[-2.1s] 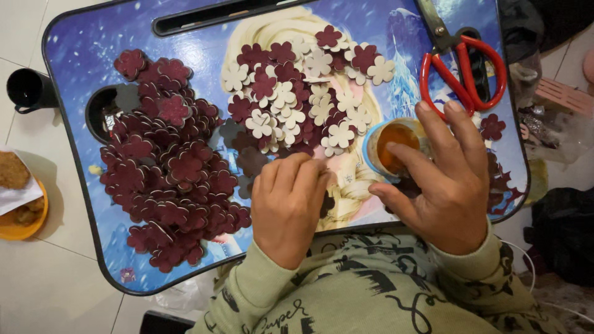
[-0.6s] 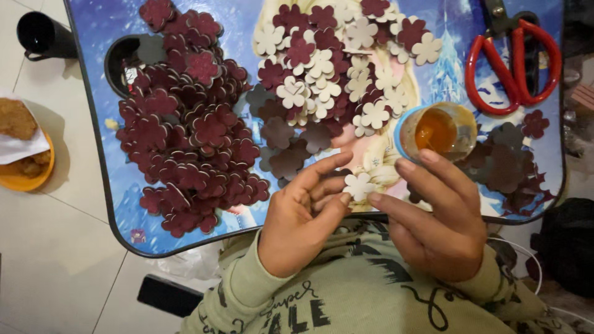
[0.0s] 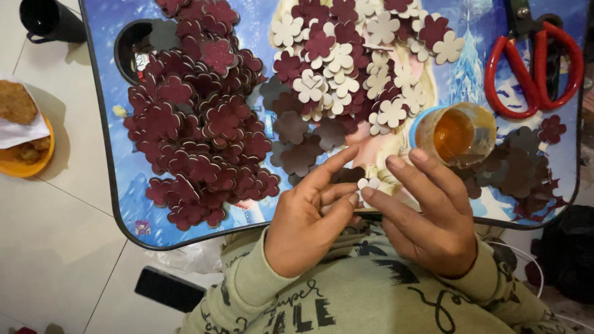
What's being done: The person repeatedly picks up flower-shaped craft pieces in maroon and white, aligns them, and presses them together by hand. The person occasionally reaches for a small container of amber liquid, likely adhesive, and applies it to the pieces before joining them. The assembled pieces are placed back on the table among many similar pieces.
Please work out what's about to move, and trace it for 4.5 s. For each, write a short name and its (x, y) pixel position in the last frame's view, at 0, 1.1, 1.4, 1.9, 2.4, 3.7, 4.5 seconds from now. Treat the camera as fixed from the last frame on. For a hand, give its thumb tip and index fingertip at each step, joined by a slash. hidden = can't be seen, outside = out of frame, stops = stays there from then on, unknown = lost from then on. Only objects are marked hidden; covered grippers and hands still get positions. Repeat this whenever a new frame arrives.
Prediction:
maroon flower cutout with white back: (368, 189) (363, 209) (357, 226) (397, 203) (393, 214) (346, 217) (346, 217)
dark brown flower cutout: hidden (328, 175) (328, 175) (327, 169) (357, 179) hidden hidden
left hand: (353, 199)/(353, 151) (344, 213)/(334, 156) (342, 225)/(340, 185) (348, 184)/(347, 158) (344, 189)/(340, 181) (324, 224)/(318, 162) (341, 233)/(312, 160)
right hand: (391, 201)/(371, 191) (390, 210)/(390, 197) (373, 224)/(398, 189) (410, 205)/(451, 171) (413, 217)/(453, 169) (366, 210)/(371, 157) (364, 214)/(368, 159)

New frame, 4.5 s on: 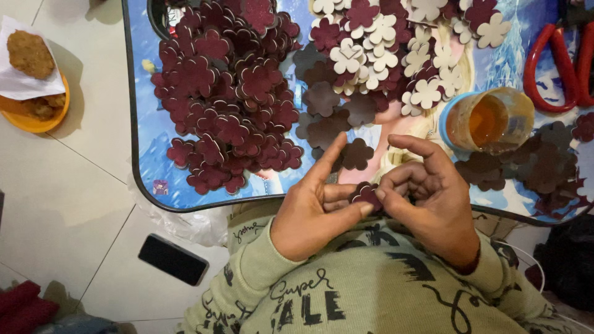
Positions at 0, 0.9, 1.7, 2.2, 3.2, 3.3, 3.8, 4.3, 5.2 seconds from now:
maroon flower cutout with white back: (367, 196) (369, 194) (378, 185) (378, 182) (379, 187) (379, 185) (375, 186) (377, 184) (374, 197)
left hand: (362, 211)/(337, 136) (361, 195)/(336, 134) (360, 190)/(339, 134) (370, 198)/(346, 137) (372, 206)/(352, 141) (373, 214)/(352, 140) (368, 198)/(349, 139) (366, 197)/(346, 138) (369, 207)/(361, 151)
right hand: (384, 195)/(395, 141) (386, 194)/(396, 141) (388, 195)/(399, 138) (390, 192)/(404, 136) (390, 187)/(406, 133) (390, 184)/(406, 132) (394, 181)/(410, 129) (410, 171)/(418, 123) (382, 213)/(396, 142)

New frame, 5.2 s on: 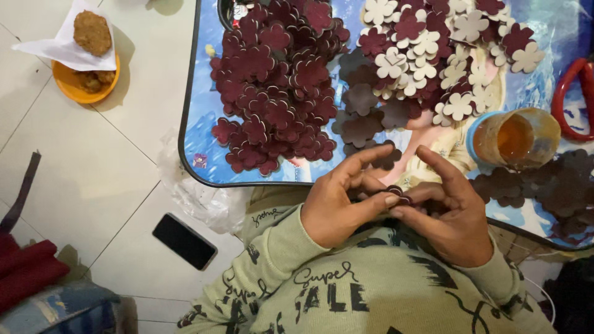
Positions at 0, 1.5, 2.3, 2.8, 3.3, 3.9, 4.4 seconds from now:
maroon flower cutout with white back: (459, 106) hidden (442, 130) (426, 166) (431, 175) (425, 179) (410, 199)
left hand: (392, 202)/(390, 151) (458, 118)/(477, 86) (431, 135)/(431, 120) (421, 164)/(426, 149) (419, 176)/(427, 139) (413, 175)/(417, 133) (398, 191)/(399, 169)
right hand: (401, 213)/(423, 149) (481, 173)/(532, 138) (479, 173)/(522, 138) (498, 197)/(536, 172) (457, 198)/(451, 182) (445, 198)/(434, 181) (430, 208)/(457, 191)

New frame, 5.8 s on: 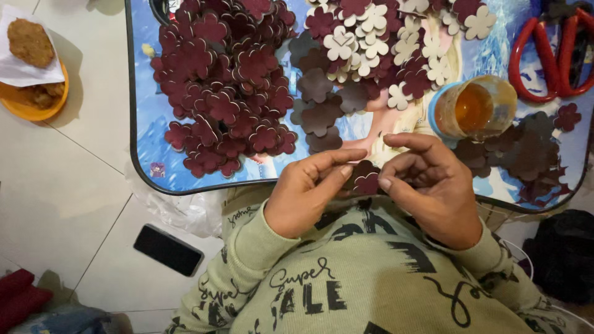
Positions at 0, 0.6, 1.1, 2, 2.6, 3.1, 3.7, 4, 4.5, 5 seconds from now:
maroon flower cutout with white back: (368, 183) (367, 181) (367, 181) (363, 178) (364, 178) (364, 175) (374, 174) (380, 167) (362, 161) hidden
left hand: (348, 172)/(362, 154) (351, 171)/(361, 141) (355, 174)/(357, 136) (355, 181)/(349, 131) (357, 183)/(350, 132) (364, 184)/(352, 129) (374, 185)/(352, 117) (372, 179)/(347, 112) (350, 165)/(324, 106) (268, 129)/(254, 102)
right hand: (387, 183)/(391, 140) (386, 179)/(392, 133) (381, 179)/(391, 134) (393, 171)/(403, 127) (383, 181)/(391, 132) (384, 180)/(394, 131) (389, 172)/(398, 125) (394, 166)/(408, 120) (391, 170)/(405, 120) (389, 170)/(402, 122)

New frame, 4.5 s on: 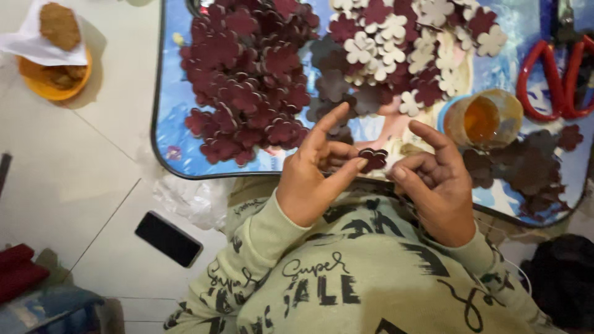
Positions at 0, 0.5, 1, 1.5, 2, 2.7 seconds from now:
left hand: (361, 163)/(341, 104) (286, 120)/(278, 92) (364, 70)/(367, 24) (411, 121)/(445, 49) (401, 115)/(401, 45) (405, 134)/(416, 107)
right hand: (398, 172)/(415, 126) (397, 172)/(413, 127) (408, 191)/(413, 152) (426, 196)/(430, 164) (442, 182)/(459, 150) (456, 158)/outside

